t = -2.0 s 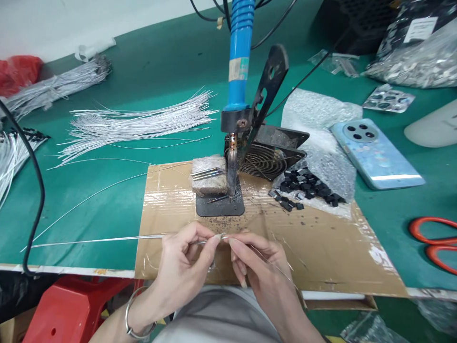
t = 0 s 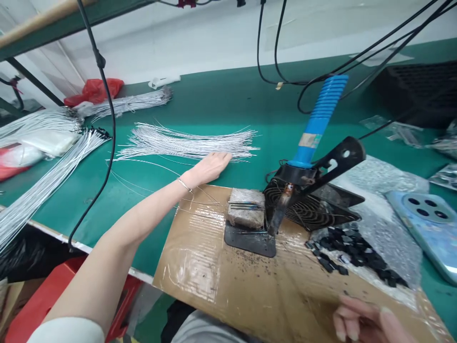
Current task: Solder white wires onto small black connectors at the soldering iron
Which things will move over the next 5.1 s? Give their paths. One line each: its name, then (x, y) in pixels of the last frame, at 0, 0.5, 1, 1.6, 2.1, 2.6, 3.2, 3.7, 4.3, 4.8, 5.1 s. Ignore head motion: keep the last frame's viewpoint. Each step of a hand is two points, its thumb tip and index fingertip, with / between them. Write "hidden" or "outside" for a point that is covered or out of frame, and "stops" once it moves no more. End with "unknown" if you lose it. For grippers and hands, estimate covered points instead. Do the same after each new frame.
pair of white wires: (179, 160) (146, 173) (171, 227) (174, 229) (174, 230) (175, 229) (175, 228) (177, 227) (175, 232) stops
thin silver solder wire: hidden hidden outside (293, 324) (304, 327) (315, 330) (317, 335) (318, 313) (310, 309) (304, 305) (305, 305)
left hand: (220, 162)/(227, 163) (200, 188)/(194, 188) (219, 264)/(216, 270) (230, 271)/(230, 279) (232, 268)/(226, 276) (234, 274)/(230, 287) (238, 282)/(239, 287) (247, 273)/(244, 285) (253, 268)/(250, 280) stops

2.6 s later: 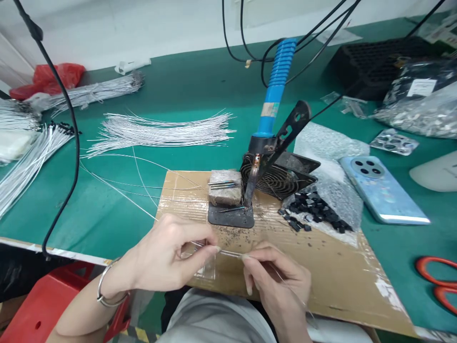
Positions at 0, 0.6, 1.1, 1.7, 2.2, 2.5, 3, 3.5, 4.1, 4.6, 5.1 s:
pair of white wires: (154, 217) (154, 216) (158, 215) (156, 220) (158, 220) (158, 221) (158, 223) (158, 221) (159, 223) (159, 228) (157, 230)
thin silver solder wire: (282, 278) (284, 281) (286, 265) (280, 263) (274, 261) (275, 261) (277, 259) (282, 259) (283, 262) (279, 260) (293, 263)
left hand: (213, 247)/(211, 259) (218, 254)/(220, 258) (227, 245)/(226, 256) (233, 240)/(231, 251) (233, 240)/(232, 253) (234, 242)/(230, 253) (234, 245)/(231, 259) (236, 249)/(232, 263) (235, 245)/(233, 258) (238, 244)/(234, 259) (240, 252)/(233, 264)
right hand: (244, 254)/(244, 266) (243, 258)/(243, 270) (298, 251)/(249, 255) (269, 258)/(240, 290) (243, 247)/(237, 242) (242, 246)/(239, 245) (245, 248)/(241, 249) (249, 250)/(243, 254) (250, 247)/(244, 250) (251, 248)/(245, 250) (249, 250)/(246, 256)

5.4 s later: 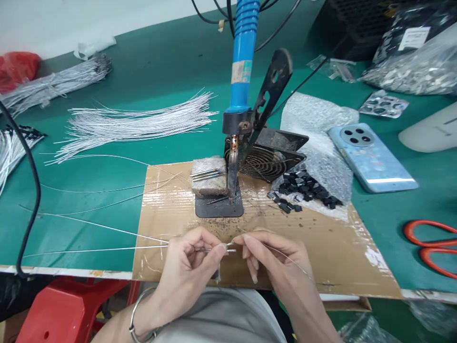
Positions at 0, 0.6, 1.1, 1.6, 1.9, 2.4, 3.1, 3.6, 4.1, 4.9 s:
pair of white wires: (132, 241) (130, 247) (131, 247) (132, 239) (132, 240) (130, 245) (129, 249) (110, 225) (99, 191) (80, 193)
thin silver solder wire: (282, 253) (272, 260) (273, 260) (276, 256) (277, 257) (271, 259) (269, 259) (301, 264) (335, 269) (326, 263)
left hand: (222, 245)/(219, 260) (219, 243)/(220, 256) (221, 247)/(224, 258) (222, 249)/(225, 260) (221, 248)/(223, 259) (219, 247)/(221, 255) (219, 245)/(221, 254) (198, 230)/(199, 236) (178, 194)/(180, 198) (170, 134)/(167, 127)
right hand: (243, 239)/(235, 243) (233, 249)/(229, 248) (235, 249)/(230, 250) (237, 250)/(234, 254) (240, 249)/(233, 252) (238, 248)/(233, 250) (236, 245)/(231, 247) (305, 234)/(283, 230) (299, 241)/(290, 238) (292, 239)/(284, 237)

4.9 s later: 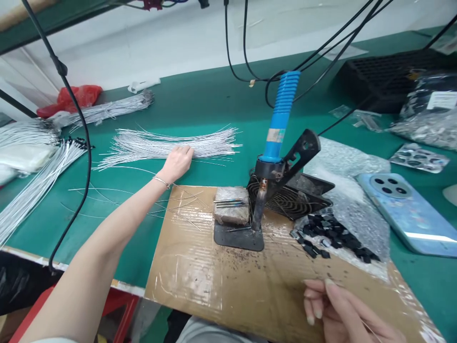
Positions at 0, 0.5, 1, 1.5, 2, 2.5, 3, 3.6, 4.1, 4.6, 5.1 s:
pair of white wires: (171, 160) (164, 145) (130, 177) (143, 231) (149, 239) (156, 244) (182, 228) (169, 230) stops
thin silver solder wire: (366, 325) (359, 325) (353, 326) (318, 324) (302, 314) (306, 320) (302, 319) (305, 288) (292, 294) (293, 294) (299, 292)
left hand: (198, 157)/(196, 151) (182, 142)/(181, 144) (152, 182)/(147, 188) (161, 239)/(158, 249) (169, 250)/(169, 258) (175, 259)/(175, 266) (241, 279)/(243, 287) (241, 262)/(238, 267) (242, 262)/(238, 272) (245, 265)/(240, 275) (244, 273)/(239, 282)

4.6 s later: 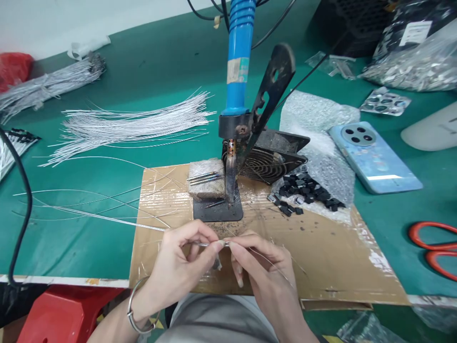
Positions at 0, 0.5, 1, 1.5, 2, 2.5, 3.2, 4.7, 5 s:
pair of white wires: (136, 225) (136, 225) (135, 227) (135, 227) (135, 229) (135, 229) (134, 234) stops
right hand: (232, 248)/(227, 246) (233, 249)/(227, 255) (235, 249)/(229, 252) (236, 251)/(230, 253) (234, 249)/(228, 251) (234, 251)/(229, 254) (237, 248)/(230, 246) (234, 248)/(230, 250) (235, 248)/(231, 251)

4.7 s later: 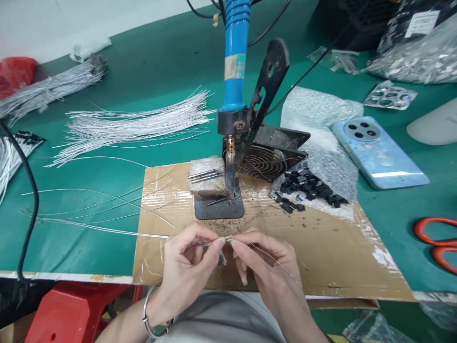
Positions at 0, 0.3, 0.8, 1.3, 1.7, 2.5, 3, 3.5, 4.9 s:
pair of white wires: (134, 233) (134, 231) (134, 228) (135, 230) (135, 235) (134, 236) (131, 237) (103, 210) (67, 213)
thin silver solder wire: (273, 258) (274, 256) (277, 254) (278, 255) (271, 258) (273, 260) hidden hidden (286, 278)
left hand: (220, 239)/(219, 250) (219, 242)/(218, 250) (220, 247)/(219, 254) (221, 244)/(221, 251) (222, 243)/(222, 250) (223, 243)/(222, 251) (201, 263)/(205, 267) (171, 209)/(170, 212) (136, 251)/(137, 264)
right hand: (234, 243)/(231, 245) (235, 244)/(232, 247) (240, 245)/(234, 251) (240, 244)/(233, 248) (240, 246)/(234, 248) (241, 245)/(234, 246) (296, 234)/(271, 233) (306, 236)/(289, 235) (254, 254)/(245, 256)

